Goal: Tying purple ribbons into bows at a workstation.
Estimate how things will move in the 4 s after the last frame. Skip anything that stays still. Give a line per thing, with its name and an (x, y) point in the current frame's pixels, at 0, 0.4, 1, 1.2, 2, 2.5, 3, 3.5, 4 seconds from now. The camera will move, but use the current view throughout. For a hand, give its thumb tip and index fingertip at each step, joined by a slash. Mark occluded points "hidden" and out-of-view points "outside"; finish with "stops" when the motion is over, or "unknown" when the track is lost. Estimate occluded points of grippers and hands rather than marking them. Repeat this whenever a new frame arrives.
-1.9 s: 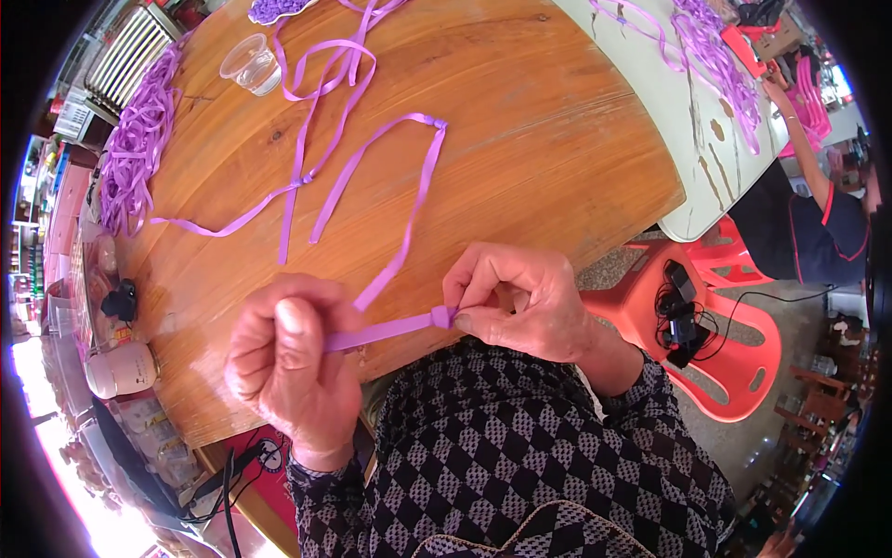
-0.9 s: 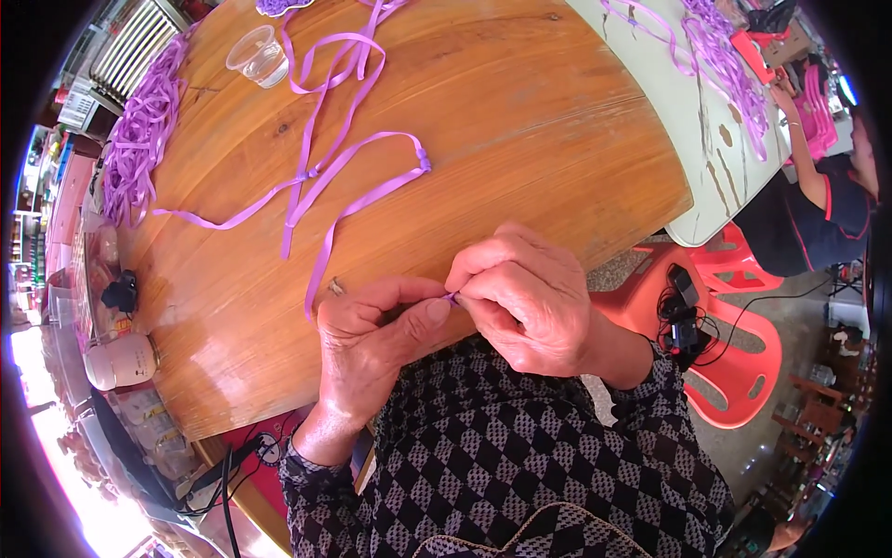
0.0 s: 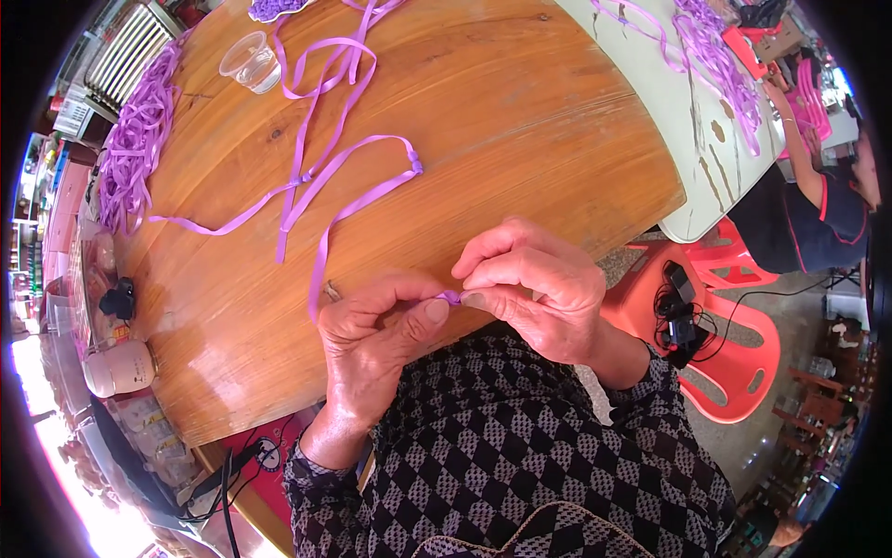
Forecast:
left hand: (441, 299)/(442, 293) (438, 286)/(440, 289) (435, 309)/(439, 303) (427, 326)/(426, 320) (441, 307)/(446, 303) (439, 306)/(447, 299) (435, 299)/(448, 309) (431, 293)/(447, 307) (437, 304)/(439, 296)
right hand: (468, 293)/(475, 283) (453, 316)/(443, 265) (463, 310)/(467, 294) (469, 316)/(471, 297) (464, 311)/(453, 284) (463, 302)/(457, 288) (468, 292)/(467, 286) (475, 282)/(467, 270) (467, 294)/(462, 282)

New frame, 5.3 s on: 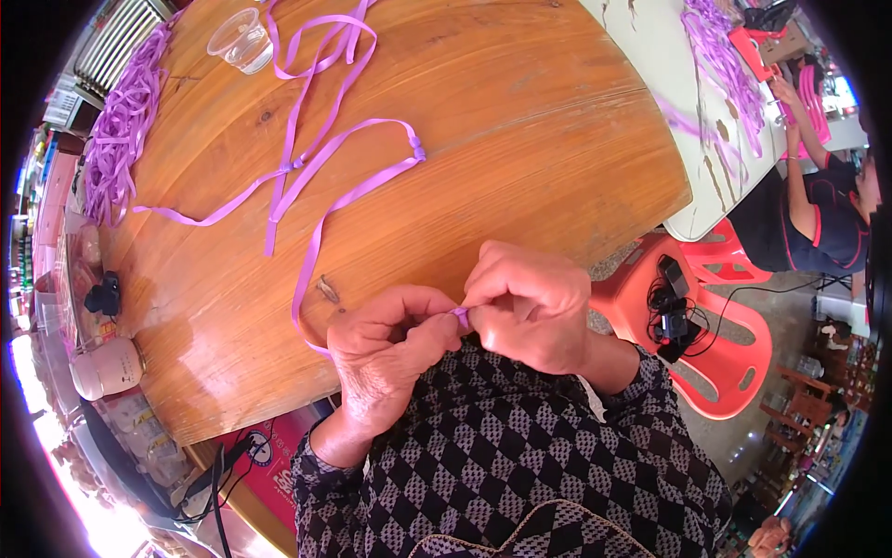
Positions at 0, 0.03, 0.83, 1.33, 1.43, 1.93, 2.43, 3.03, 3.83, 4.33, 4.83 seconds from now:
left hand: (448, 321)/(447, 310) (449, 320)/(448, 310) (449, 318)/(444, 313) (446, 319)/(446, 310) (445, 317)/(446, 308) (445, 306)/(437, 291) (449, 312)/(448, 309) (433, 313)/(431, 308) (441, 320)/(440, 320) (432, 317)/(438, 315) (439, 308)/(448, 308)
right hand: (483, 312)/(478, 308) (480, 313)/(478, 310) (475, 298)/(465, 294) (481, 296)/(475, 289) (480, 297)/(475, 286) (486, 295)/(484, 292) (481, 296)/(480, 297) (471, 303)/(471, 297) (473, 313)/(463, 309) (468, 302)/(467, 310) (450, 337)/(454, 295)

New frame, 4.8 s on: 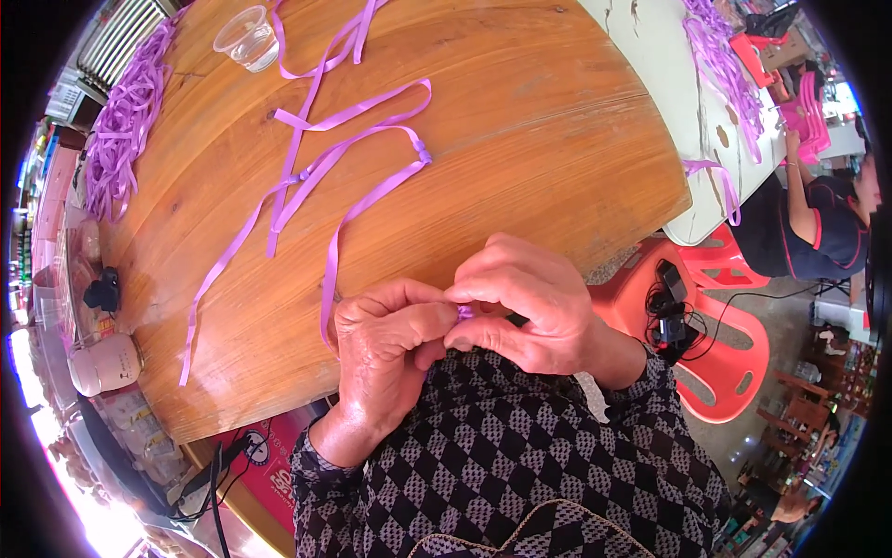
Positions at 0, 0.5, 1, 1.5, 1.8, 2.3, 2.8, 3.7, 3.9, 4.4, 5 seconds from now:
purple satin ribbon with bead: (368, 201) (372, 201) (370, 202) (369, 203) (370, 203) (370, 202) (365, 204) (336, 231) (325, 245) (261, 336) (263, 339)
left hand: (443, 308)/(451, 308) (445, 328)/(444, 315) (448, 324)/(446, 314) (451, 317)/(451, 315) (453, 313)/(453, 312) (450, 310)/(448, 309) (455, 327)/(452, 324) (357, 364)/(351, 366) (209, 297)/(196, 286) (363, 272)/(390, 271) (369, 327)/(389, 346)
right hand: (453, 337)/(459, 294) (471, 329)/(473, 321) (476, 322)/(474, 313) (478, 315)/(478, 297) (490, 301)/(480, 295) (489, 295)/(482, 279) (490, 310)/(482, 311) (434, 286)/(446, 278) (413, 134)/(432, 129) (408, 316)/(412, 324) (481, 291)/(484, 273)

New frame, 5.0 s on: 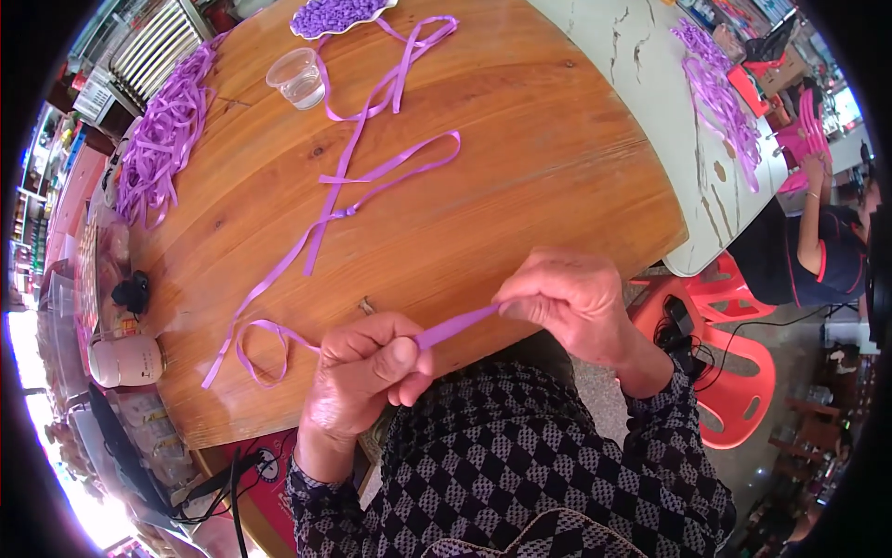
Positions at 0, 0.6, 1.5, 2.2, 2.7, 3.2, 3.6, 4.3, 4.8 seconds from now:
purple satin ribbon with bead: (309, 346) (344, 359) (334, 358) (334, 362) (337, 360) (394, 349) (347, 310) (334, 335) (339, 343)
left hand: (409, 338)/(423, 358) (483, 373)/(484, 354) (457, 339)/(446, 331) (445, 315)/(451, 314) (448, 318)/(464, 315) (363, 309)/(390, 303) (471, 330)/(458, 285) (476, 336)/(485, 326) (481, 332)/(482, 320)
right hand: (502, 314)/(504, 298) (490, 329)/(493, 314) (469, 344)/(459, 307) (472, 353)/(472, 322) (482, 326)/(485, 318) (504, 363)/(513, 358) (487, 341)/(495, 333) (498, 321)/(508, 310) (502, 323)/(507, 307)

